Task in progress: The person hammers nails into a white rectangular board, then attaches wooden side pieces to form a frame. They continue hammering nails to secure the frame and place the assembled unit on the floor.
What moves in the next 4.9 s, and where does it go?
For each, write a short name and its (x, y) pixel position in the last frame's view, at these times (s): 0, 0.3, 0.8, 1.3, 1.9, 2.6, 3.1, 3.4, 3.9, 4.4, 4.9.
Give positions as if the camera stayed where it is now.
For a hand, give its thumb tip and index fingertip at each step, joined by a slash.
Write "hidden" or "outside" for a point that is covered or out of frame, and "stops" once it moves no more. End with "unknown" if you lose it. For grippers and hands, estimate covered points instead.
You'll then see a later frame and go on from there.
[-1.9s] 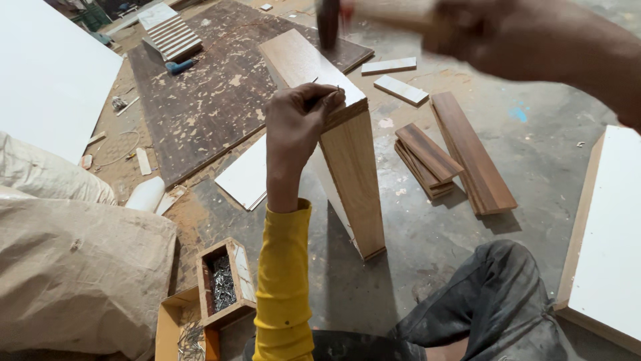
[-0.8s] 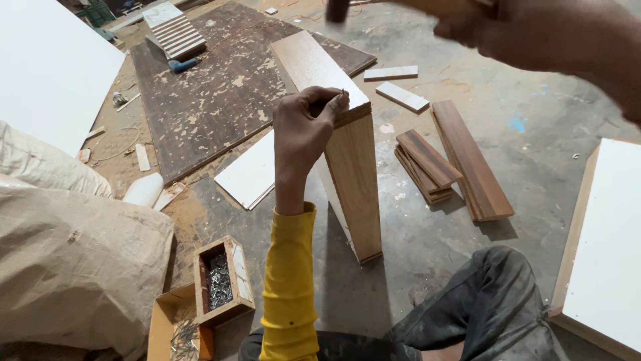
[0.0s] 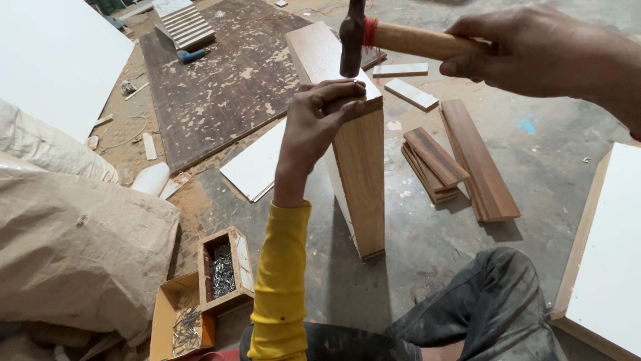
wooden-handled hammer: (413, 40) (432, 10) (413, 35) (440, 34) (396, 91) (394, 86) (393, 84) (383, 87) (385, 81) (385, 88) (406, 54)
white board with wooden side frame: (353, 148) (353, 145) (354, 147) (355, 145) (349, 144) (348, 148) (351, 147) (346, 149) (345, 138) (351, 143) (346, 136)
small metal nail: (360, 87) (360, 87) (358, 87) (359, 87) (348, 93) stops
left hand: (361, 104)/(362, 86) (363, 104)/(362, 87) (364, 105)/(362, 87) (359, 102)/(364, 87) (353, 36)/(328, 28) (345, 39)/(333, 28) (342, 37)/(334, 29) (339, 40)/(328, 38) (329, 35)/(317, 26) (345, 41)/(329, 31) (340, 40)/(324, 29)
right hand: (450, 69)/(460, 46) (453, 54)/(468, 43) (457, 55)/(468, 45) (432, 74)/(436, 62) (367, 116)/(383, 104) (366, 119)/(380, 107) (369, 117)/(381, 100) (363, 115)/(373, 96) (364, 106)/(372, 92) (370, 113)/(379, 91) (416, 77)/(430, 73)

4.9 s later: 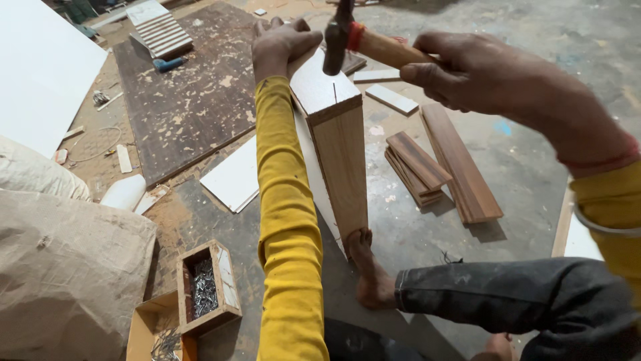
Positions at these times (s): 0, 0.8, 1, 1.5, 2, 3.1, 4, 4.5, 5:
wooden-handled hammer: (393, 54) (378, 41) (521, 71) (376, 48) outside (386, 28) (388, 46) (400, 9) outside
right hand: (404, 77)/(417, 73) (402, 43)/(415, 51) (403, 5)/(410, 19) (407, 39)/(418, 45) (417, 23)/(424, 30) (419, 39)/(429, 45) (419, 46)/(432, 48) (436, 32)/(453, 39) outside/(446, 12)

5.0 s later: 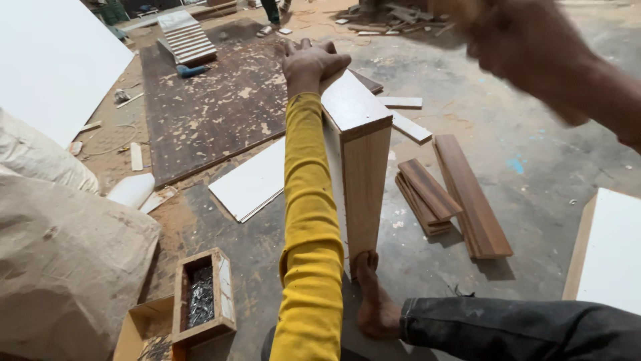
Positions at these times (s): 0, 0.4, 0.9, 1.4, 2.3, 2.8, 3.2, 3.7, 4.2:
wooden-handled hammer: (459, 10) (431, 28) (444, 20) (434, 105) (415, 253) (398, 282) (412, 315) stops
white board with wooden side frame: (359, 162) (361, 164) (358, 166) (349, 166) (355, 183) (297, 185) (280, 224) (334, 188) (535, 191)
left hand: (346, 61)/(331, 45) (346, 62)/(333, 52) (349, 61)/(333, 46) (349, 50)/(346, 47) (356, 122)/(343, 97) (317, 193)/(261, 202) (259, 246)/(196, 276) (289, 233)/(246, 239) (450, 197)/(430, 200)
right hand: (472, 30)/(481, 47) (459, 52)/(473, 61) (453, 45)/(460, 57) (436, 109)/(440, 125) (417, 262)/(423, 252) (394, 296)/(404, 272) (364, 266)/(340, 276) (406, 237)/(399, 236) (601, 266)/(589, 266)

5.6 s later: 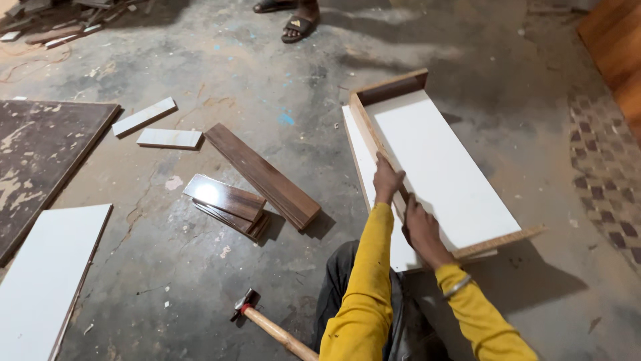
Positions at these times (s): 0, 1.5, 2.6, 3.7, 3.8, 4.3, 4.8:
white rectangular board: (45, 286) outside (5, 311) outside (8, 315) (11, 312) (17, 337)
left hand: (406, 172)/(375, 147) outside outside outside outside outside outside/(88, 349)
right hand: (406, 219)/(412, 192) (212, 258)/(199, 240) (155, 322)/(146, 292) (87, 349)/(98, 331) (80, 355)/(95, 346) (93, 356)/(101, 349) (161, 286)/(164, 289)

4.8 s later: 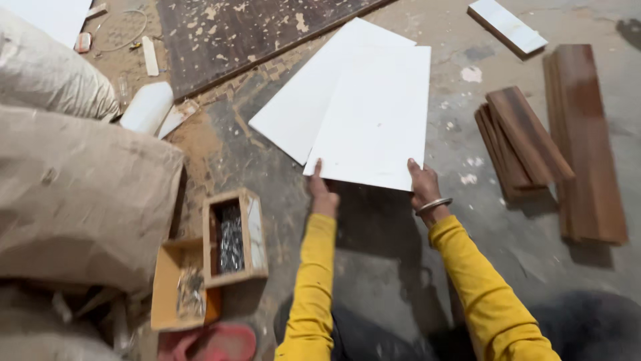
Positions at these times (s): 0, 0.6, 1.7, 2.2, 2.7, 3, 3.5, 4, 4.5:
wooden-handled hammer: (457, 251) (457, 251) (457, 251) (457, 251) (457, 251) (431, 282) (441, 308) stops
white rectangular board: (375, 115) (359, 176) (355, 183) (343, 195) (332, 199) (331, 205) (317, 235) (342, 239) (362, 228)
left hand: (325, 153)/(329, 149) (314, 216)/(316, 206) (228, 270)/(238, 247) (312, 233)/(325, 230) (341, 223)/(349, 219) (344, 231)/(347, 226) (318, 251)/(314, 241) (364, 278)/(364, 274) (385, 276)/(397, 275)
right hand: (405, 157)/(398, 159) (413, 254)/(407, 253) (493, 199)/(455, 185) (398, 205)/(391, 202) (404, 258)/(430, 242) (416, 268)/(444, 244) (439, 236)/(443, 219) (411, 196)/(424, 192) (436, 191)/(444, 189)

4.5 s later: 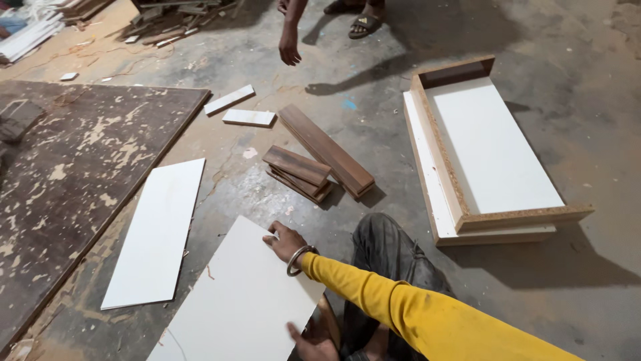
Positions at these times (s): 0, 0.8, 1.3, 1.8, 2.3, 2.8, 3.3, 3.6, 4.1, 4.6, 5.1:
wooden-handled hammer: (327, 311) (327, 311) (316, 289) (328, 283) (329, 292) (313, 298) stops
white rectangular board: (240, 306) (213, 321) (199, 338) (194, 357) (197, 349) (188, 347) (208, 311) (197, 292) (190, 329) (189, 342) (193, 340)
left hand: (287, 324)/(298, 315) (246, 330)/(250, 321) (240, 335)/(244, 323) (246, 331)/(245, 322) (255, 324)/(244, 317) (253, 313)/(245, 310) (275, 282)/(268, 278) (274, 260)/(269, 257) (254, 292)/(250, 287) (260, 299)/(258, 293) (266, 303)/(260, 300)
right hand: (264, 238)/(271, 233) (302, 274)/(312, 254) (306, 300)/(305, 259) (343, 294)/(338, 281) (314, 277)/(313, 262) (262, 280)/(258, 272) (283, 253)/(276, 248) (281, 234)/(274, 229) (260, 261)/(254, 259) (301, 201)/(301, 185) (303, 198)/(308, 179)

